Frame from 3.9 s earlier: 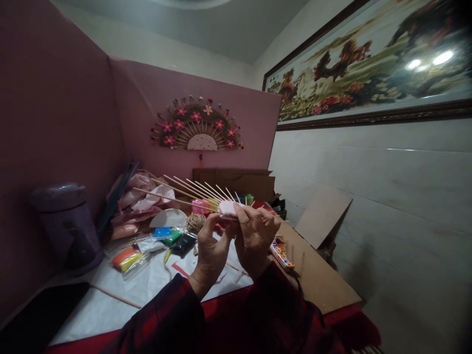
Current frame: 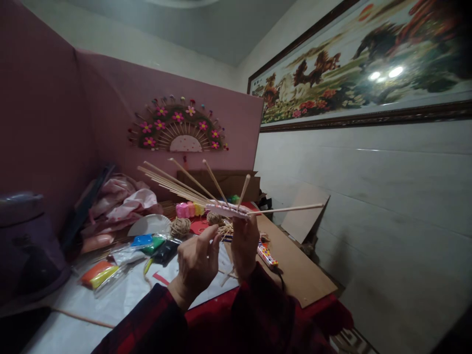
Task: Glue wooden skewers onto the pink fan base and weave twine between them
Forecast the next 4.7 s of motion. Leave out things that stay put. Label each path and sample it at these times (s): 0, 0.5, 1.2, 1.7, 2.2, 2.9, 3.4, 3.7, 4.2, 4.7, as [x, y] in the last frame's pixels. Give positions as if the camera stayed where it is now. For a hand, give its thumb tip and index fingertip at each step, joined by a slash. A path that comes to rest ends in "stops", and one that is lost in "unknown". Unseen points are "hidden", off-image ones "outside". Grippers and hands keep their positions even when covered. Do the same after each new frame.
pink fan base with wooden skewers: [226, 209] [220, 214] [219, 211] [213, 217] [212, 218] [206, 221] [205, 217] stops
floral hot glue gun: [266, 255] [266, 255] [266, 255] [261, 249] [259, 244] [264, 238] [269, 233] [272, 229] [269, 226] [266, 226]
left hand: [218, 238]/[217, 226] [215, 234]/[215, 226] [212, 230]/[222, 217] [207, 224]/[209, 214] [204, 223]/[209, 215] [198, 225]/[205, 218] [196, 223]/[203, 214] [195, 222]/[201, 215] stops
right hand: [236, 215]/[233, 211] [232, 222]/[227, 215] [225, 218]/[222, 215] [258, 230]/[259, 238] [261, 248]/[262, 238] unknown

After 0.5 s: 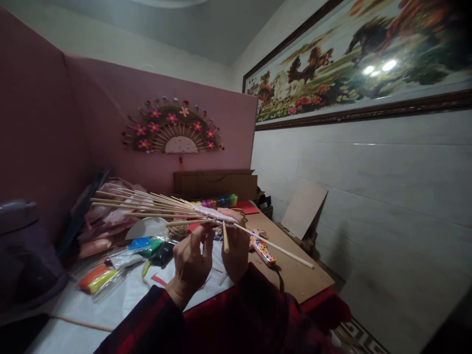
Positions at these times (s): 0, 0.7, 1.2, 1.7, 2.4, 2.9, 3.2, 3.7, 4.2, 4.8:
pink fan base with wooden skewers: [215, 214] [214, 211] [208, 217] [207, 218] [202, 222] [200, 217] [200, 217] [198, 215] stops
floral hot glue gun: [262, 249] [262, 249] [257, 247] [256, 242] [261, 236] [265, 231] [268, 228] [265, 224] [262, 224] [265, 221]
left hand: [211, 234]/[210, 226] [207, 230]/[217, 217] [202, 225]/[204, 215] [200, 224]/[204, 216] [194, 226]/[201, 219] [191, 224]/[198, 215] [191, 224]/[197, 216] [190, 224]/[196, 216] [189, 225]/[194, 217] [189, 222]/[193, 214]
right hand: [226, 222]/[221, 215] [219, 218]/[218, 215] [254, 229]/[255, 236] [259, 246]/[260, 236] unknown

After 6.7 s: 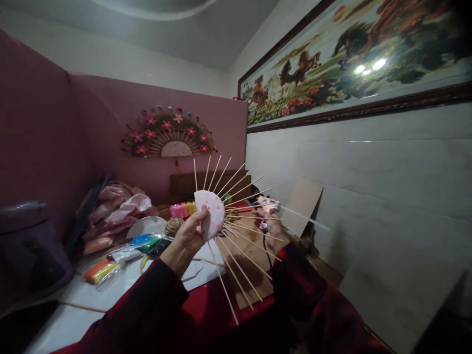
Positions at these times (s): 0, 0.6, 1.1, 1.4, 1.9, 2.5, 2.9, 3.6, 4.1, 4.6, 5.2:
pink fan base with wooden skewers: [210, 213] [209, 168] [189, 217] [186, 217] [179, 222] stops
floral hot glue gun: [267, 207] [306, 210] [232, 242] [222, 254] [212, 259] [211, 261] [209, 259] [215, 256] [218, 255] [222, 253] [223, 254]
left hand: [211, 207]/[208, 207] [208, 176]/[203, 171] [182, 223]/[187, 216] [174, 226]/[183, 216] [167, 231]/[176, 221] [169, 233]/[179, 223] stops
right hand: [257, 209]/[260, 210] [288, 215]/[293, 217] [223, 255]/[220, 276] [208, 270]/[211, 268] [195, 269]/[202, 266] [198, 268]/[202, 259] [193, 265]/[198, 268] [199, 262]/[198, 277] [204, 261]/[200, 283] [209, 259]/[205, 291] [209, 260]/[207, 294]

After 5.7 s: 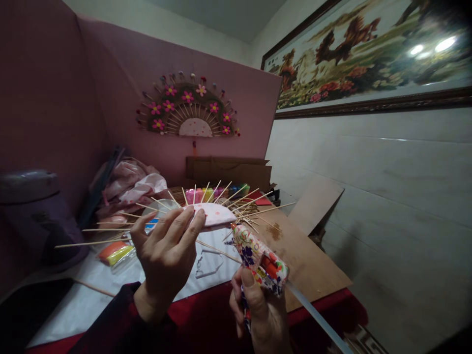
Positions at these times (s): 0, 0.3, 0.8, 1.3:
right hand: [243, 269]/[237, 305] [253, 262]/[240, 290] [250, 269]/[238, 300] [252, 265]/[238, 292]

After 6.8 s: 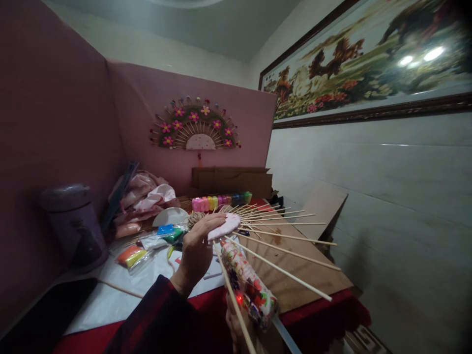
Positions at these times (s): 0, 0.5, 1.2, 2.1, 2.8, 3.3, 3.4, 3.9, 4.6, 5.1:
pink fan base with wooden skewers: [224, 226] [225, 227] [221, 224] [198, 211] [189, 184] [226, 197] [229, 199] [234, 205] [239, 208] [191, 172]
floral hot glue gun: [246, 283] [242, 281] [235, 277] [260, 247] [271, 254] stops
left hand: [219, 230]/[229, 222] [218, 231]/[228, 222] [217, 230]/[224, 221] [200, 217]/[198, 207] [192, 184]/[180, 181] [223, 196]/[223, 194] [226, 199]/[225, 194] [233, 205]/[230, 191] [244, 213]/[240, 196] [193, 169]/[182, 167]

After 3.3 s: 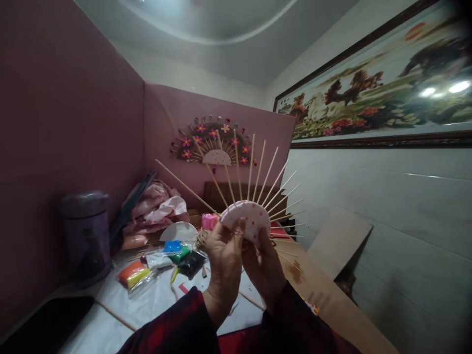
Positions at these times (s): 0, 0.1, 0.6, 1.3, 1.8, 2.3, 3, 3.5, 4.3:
pink fan base with wooden skewers: [246, 220] [250, 223] [257, 231] [262, 236] [215, 191] [208, 185] [204, 185] [238, 213] [248, 220]
single wooden skewer: hidden hidden hidden hidden hidden [244, 268] [268, 239] [400, 239] [305, 230]
left hand: [245, 220]/[243, 216] [249, 224]/[247, 217] [260, 234]/[255, 215] [271, 245]/[267, 224] [218, 188]/[206, 185] [213, 184]/[201, 176] [210, 182]/[195, 175] [245, 216]/[245, 207] [254, 223]/[256, 214]
right hand: [260, 224]/[246, 219] [266, 227]/[250, 222] [275, 233]/[252, 224] [276, 236]/[255, 235] [248, 268]/[246, 271] [250, 264]/[249, 269] [265, 237]/[266, 236] [335, 219]/[333, 209] [279, 226]/[273, 221]

